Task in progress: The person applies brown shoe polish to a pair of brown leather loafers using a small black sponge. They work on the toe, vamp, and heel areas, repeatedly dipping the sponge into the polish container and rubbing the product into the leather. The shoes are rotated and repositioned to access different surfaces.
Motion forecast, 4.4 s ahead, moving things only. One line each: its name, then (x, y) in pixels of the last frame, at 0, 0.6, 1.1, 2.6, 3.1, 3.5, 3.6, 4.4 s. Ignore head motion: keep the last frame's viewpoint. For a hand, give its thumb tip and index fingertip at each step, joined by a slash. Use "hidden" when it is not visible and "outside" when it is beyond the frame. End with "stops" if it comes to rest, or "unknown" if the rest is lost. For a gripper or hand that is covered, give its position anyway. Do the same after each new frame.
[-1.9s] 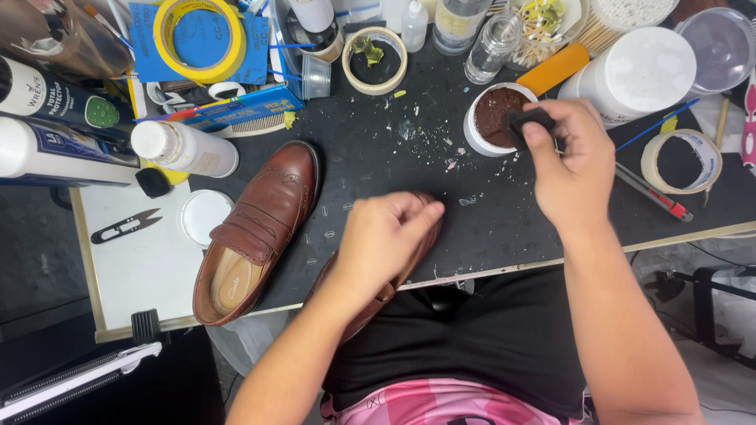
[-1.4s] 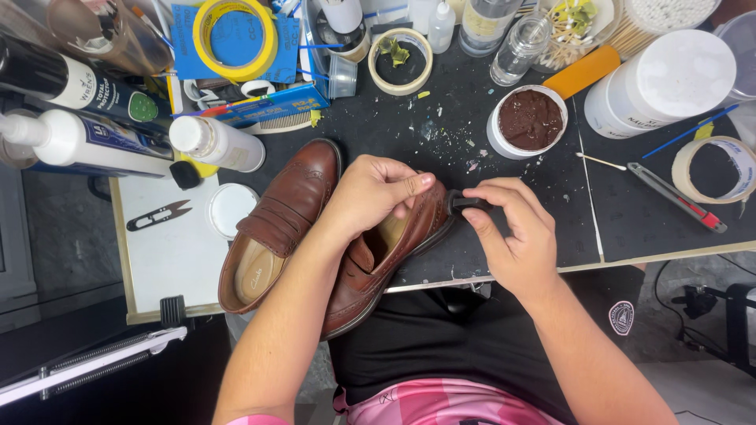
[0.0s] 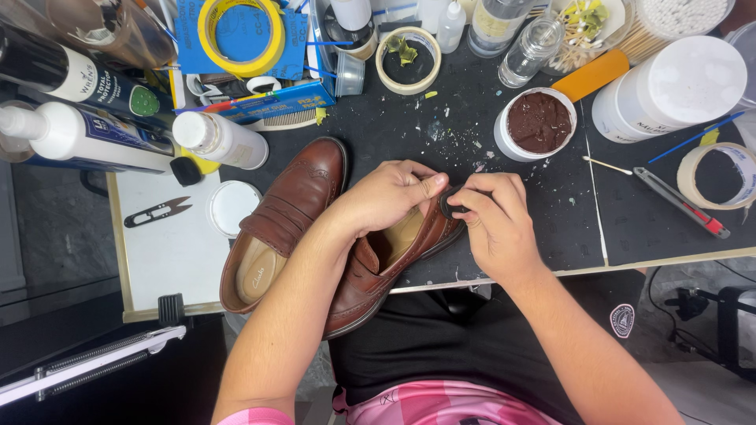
brown leather loafer: (387, 257) (398, 276) (401, 275) (410, 274) stops
small black sponge applicator: (452, 204) (471, 227) (462, 220) (469, 220) (459, 244) (452, 210) (450, 228) (453, 197)
left hand: (445, 181)/(437, 194) (452, 260)/(439, 255) (442, 232)/(439, 233) (445, 225)/(442, 224) (431, 224)/(447, 209) (432, 227)/(445, 198) (432, 226)/(444, 202) (448, 329)/(387, 251)
right hand: (460, 207)/(453, 197) (466, 231)/(474, 219) (466, 226)/(467, 216) (461, 218)/(459, 212) (458, 246)/(461, 233) (459, 214)/(459, 203) (459, 229)/(455, 219) (461, 215)/(455, 191)

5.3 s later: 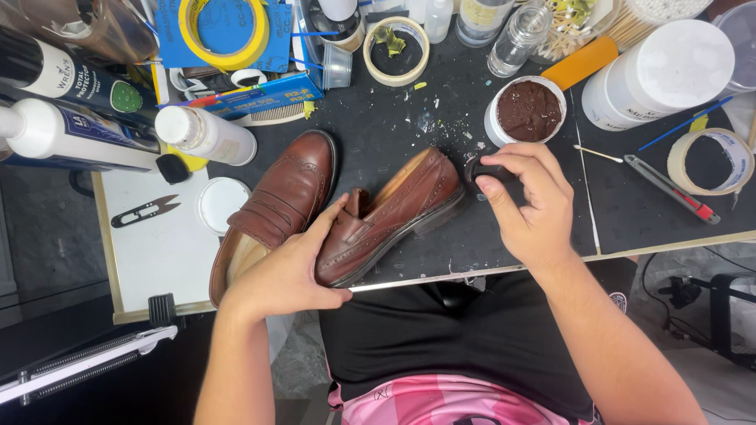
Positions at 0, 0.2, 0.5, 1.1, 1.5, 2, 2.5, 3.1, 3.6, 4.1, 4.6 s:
small black sponge applicator: (482, 172) (478, 169) (459, 169) (432, 192) (411, 209) (450, 181) (441, 188) (438, 195) (435, 201) (417, 211) (425, 189)
left hand: (347, 297)/(348, 190) (351, 292)/(340, 189) (377, 296)/(346, 195) (373, 289)/(350, 194) (375, 289)/(347, 199) (402, 190)/(393, 162) (411, 182)/(407, 168) (415, 184)/(404, 173) (421, 187)/(397, 188) (419, 190)/(392, 193) (417, 188)/(387, 197)
right hand: (481, 176)/(489, 161) (482, 176)/(486, 160) (467, 171)/(461, 156) (434, 220)/(412, 210) (431, 209)/(418, 199) (457, 188)/(457, 176) (447, 192)/(446, 186) (442, 218)/(418, 212) (457, 195)/(438, 191) (435, 215)/(422, 213) (451, 195)/(434, 191)

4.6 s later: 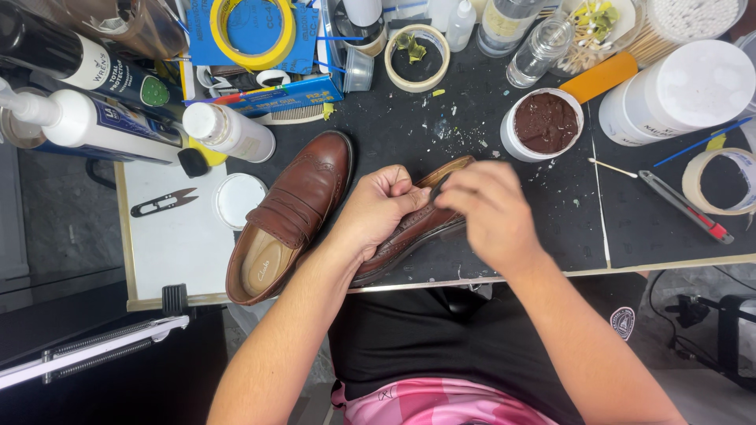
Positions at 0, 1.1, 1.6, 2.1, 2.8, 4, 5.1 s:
brown leather loafer: (395, 227) (395, 211) (388, 210) (392, 211) (408, 207) (414, 187) (414, 231)
small black sponge applicator: (438, 192) (482, 177) (463, 175) (432, 191) hidden (513, 208) (553, 204)
left hand: (429, 192)/(400, 199) (413, 259)/(399, 173) (390, 264)/(346, 166) (394, 260)/(363, 171) (399, 234)/(394, 171) (338, 229)/(355, 223) (405, 286)/(379, 198)
right hand: (463, 200)/(448, 194) (494, 182)/(485, 175) (476, 191)/(461, 182) (436, 203)/(425, 192) (417, 219)/(412, 213) (532, 208)/(528, 192) (571, 208)/(576, 194)

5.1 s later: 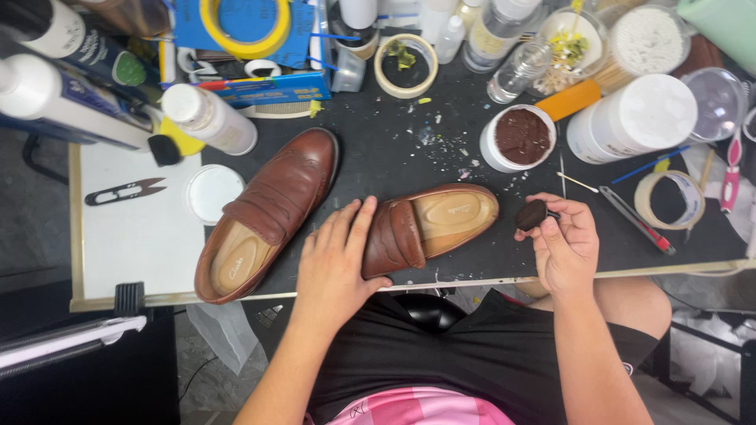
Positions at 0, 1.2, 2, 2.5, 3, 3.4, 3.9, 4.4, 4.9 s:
brown leather loafer: (402, 234) (395, 245) (393, 248) (395, 248) (397, 247) (398, 247) (393, 244) stops
small black sponge applicator: (532, 215) (537, 187) (435, 204) (478, 216) (501, 227) (458, 215) (465, 207) (478, 235) (440, 217)
left hand: (389, 288)/(370, 198) (380, 288)/(376, 203) (385, 291)/(376, 205) (386, 292)/(378, 206) (391, 289)/(382, 205) (399, 303)/(381, 197) (413, 294)/(390, 200) (414, 297)/(392, 202) (431, 281)/(386, 203)
right hand: (548, 219)/(552, 207) (535, 194)/(538, 176) (450, 195)/(427, 198) (496, 211)/(473, 213) (522, 231)/(499, 224) (476, 217)/(461, 209) (476, 220)/(475, 198) (486, 248)/(488, 226) (450, 222)/(439, 208)

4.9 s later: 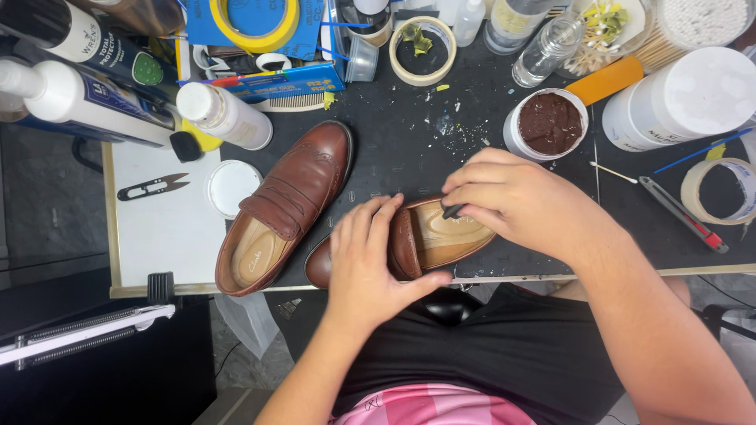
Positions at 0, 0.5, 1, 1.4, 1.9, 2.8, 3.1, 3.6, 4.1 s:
small black sponge applicator: (451, 210) (437, 200) (442, 210) (420, 225) (469, 199) (440, 267) (473, 251) (576, 192) (553, 113)
left hand: (443, 277)/(394, 197) (384, 241)/(368, 204) (381, 238)/(373, 216) (389, 240)/(374, 215) (432, 298)/(397, 187) (423, 291)/(392, 188) (411, 277)/(395, 185) (411, 274)/(393, 183) (478, 262)/(472, 175)
right hand: (462, 216)/(450, 201) (449, 201)/(434, 194) (459, 221)/(442, 206) (436, 237)/(430, 219) (478, 217)/(484, 200) (439, 279)/(456, 280) (469, 265)/(490, 268) (568, 195)/(589, 189) (555, 124)/(567, 105)

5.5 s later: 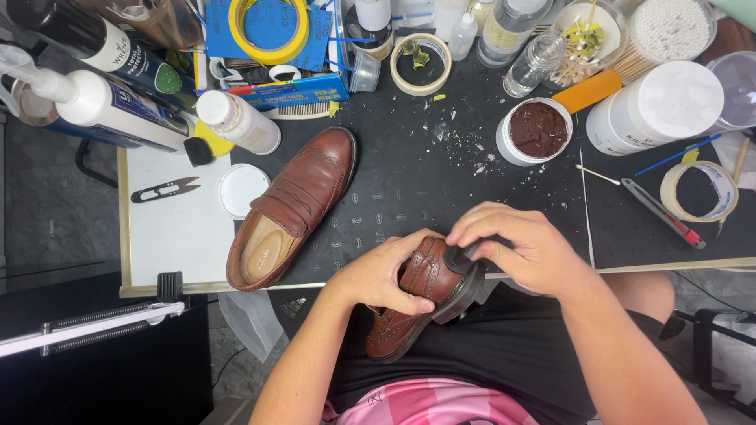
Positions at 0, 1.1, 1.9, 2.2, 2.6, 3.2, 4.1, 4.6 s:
brown leather loafer: (423, 295) (426, 295) (426, 301) (428, 303) (427, 298) (445, 288) (424, 298) (426, 295)
small black sponge applicator: (458, 257) (455, 247) (446, 244) (451, 249) (444, 251) (465, 246) (470, 284) (447, 259)
left hand: (428, 312)/(446, 248) (436, 305)/(455, 246) (433, 314)/(455, 258) (436, 314)/(456, 248) (439, 290)/(444, 236) (473, 318)/(441, 238) (419, 326)/(455, 259) (427, 316)/(454, 244)
right hand: (473, 252)/(465, 244) (465, 243)/(459, 233) (462, 239)/(450, 229) (473, 241)/(458, 234) (459, 242)/(456, 231) (477, 245)/(469, 234) (483, 272)/(477, 273) (460, 254)/(448, 243)

